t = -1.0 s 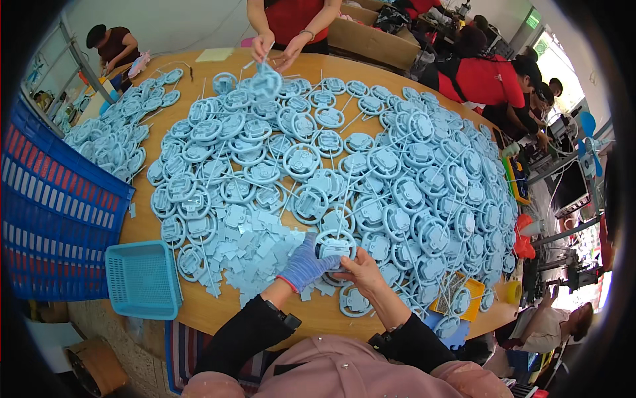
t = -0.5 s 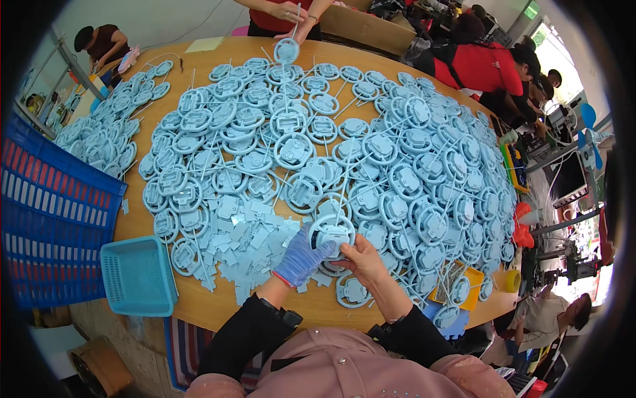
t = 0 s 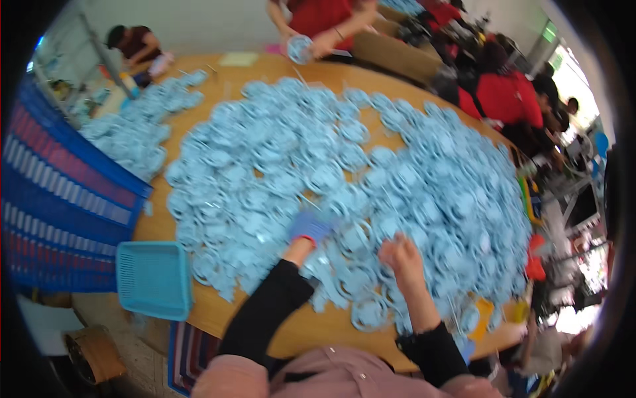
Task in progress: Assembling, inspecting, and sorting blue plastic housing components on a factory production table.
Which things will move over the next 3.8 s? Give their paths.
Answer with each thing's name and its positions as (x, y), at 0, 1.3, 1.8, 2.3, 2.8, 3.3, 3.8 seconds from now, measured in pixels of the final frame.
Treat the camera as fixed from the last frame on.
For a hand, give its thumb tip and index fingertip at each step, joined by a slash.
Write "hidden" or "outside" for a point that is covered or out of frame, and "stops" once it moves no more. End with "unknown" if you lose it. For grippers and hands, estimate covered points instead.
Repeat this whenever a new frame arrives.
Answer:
light blue round plastic housing with stem: (320, 217) (222, 286) (223, 281) (224, 276) (117, 155) (206, 246) (232, 275)
light blue round plastic housing with stem: hidden hidden hidden hidden hidden (387, 226) (432, 223)
left hand: (338, 220)/(314, 211) (225, 290)/(208, 282) (245, 281)/(233, 271) (231, 276)/(217, 268) (126, 140)/(123, 136) (195, 243)/(199, 232) (221, 282)/(219, 264)
right hand: (399, 247)/(396, 236) (295, 224)/(294, 208) (288, 218)/(311, 199) (286, 237)/(300, 209) (250, 232)/(262, 216) (392, 234)/(397, 219) (422, 230)/(435, 214)

